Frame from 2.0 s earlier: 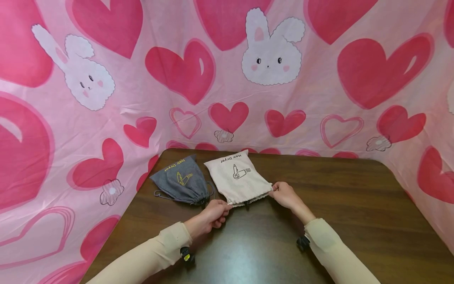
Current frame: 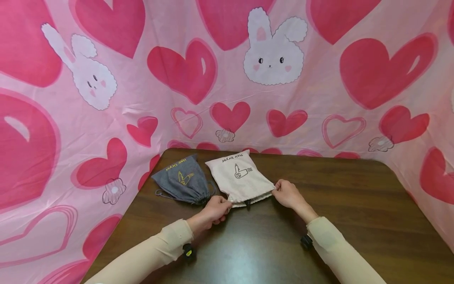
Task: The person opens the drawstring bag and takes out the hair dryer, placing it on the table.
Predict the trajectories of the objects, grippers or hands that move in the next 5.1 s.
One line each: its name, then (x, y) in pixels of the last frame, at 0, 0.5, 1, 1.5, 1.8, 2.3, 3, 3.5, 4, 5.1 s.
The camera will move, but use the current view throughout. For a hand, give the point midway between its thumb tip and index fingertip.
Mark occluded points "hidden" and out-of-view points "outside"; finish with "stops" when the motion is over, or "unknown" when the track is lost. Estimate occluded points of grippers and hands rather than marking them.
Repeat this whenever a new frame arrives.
pink hair dryer with black cord: (248, 204) (248, 204) (248, 204) (248, 204) (248, 204) (248, 204) (248, 204) (248, 204) (248, 204) (261, 206)
left hand: (229, 210) (227, 210) (227, 212) (235, 213) (236, 207) (234, 207) (234, 208) (234, 208) (231, 209) (240, 217)

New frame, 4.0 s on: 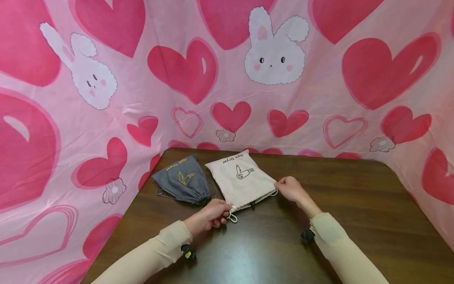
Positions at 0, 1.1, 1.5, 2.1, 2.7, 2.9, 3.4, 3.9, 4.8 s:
pink hair dryer with black cord: (253, 205) (261, 207) (265, 207) (271, 203) (275, 200) (275, 200) (275, 200) (275, 200) hidden
left hand: (231, 210) (240, 218) (246, 220) (255, 217) (260, 214) (258, 212) (228, 165) (219, 166) (220, 167)
right hand: (277, 188) (280, 186) (280, 187) (285, 187) (285, 195) (285, 197) (283, 199) (280, 201) (276, 202)

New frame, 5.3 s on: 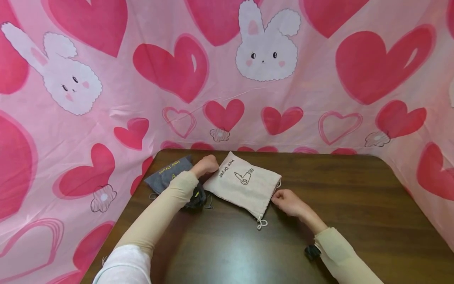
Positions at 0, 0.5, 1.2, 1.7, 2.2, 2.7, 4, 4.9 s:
right hand: (273, 204) (274, 203) (275, 205) (279, 206) (281, 207) (285, 209) (287, 214) (276, 204)

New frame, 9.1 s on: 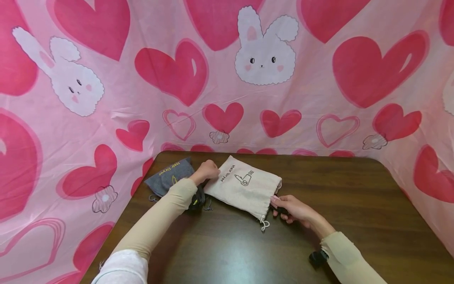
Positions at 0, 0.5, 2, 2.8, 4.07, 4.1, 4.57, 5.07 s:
pink hair dryer with black cord: (274, 200) (276, 201) (279, 200) (280, 201) stops
right hand: (274, 207) (275, 207) (279, 207) (281, 207) (286, 209) stops

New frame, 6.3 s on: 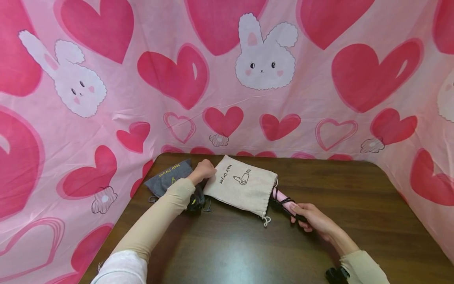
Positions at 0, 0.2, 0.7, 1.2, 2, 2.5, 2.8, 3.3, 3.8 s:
right hand: (291, 212) (292, 211) (293, 211) (294, 212) (297, 211) (298, 211) stops

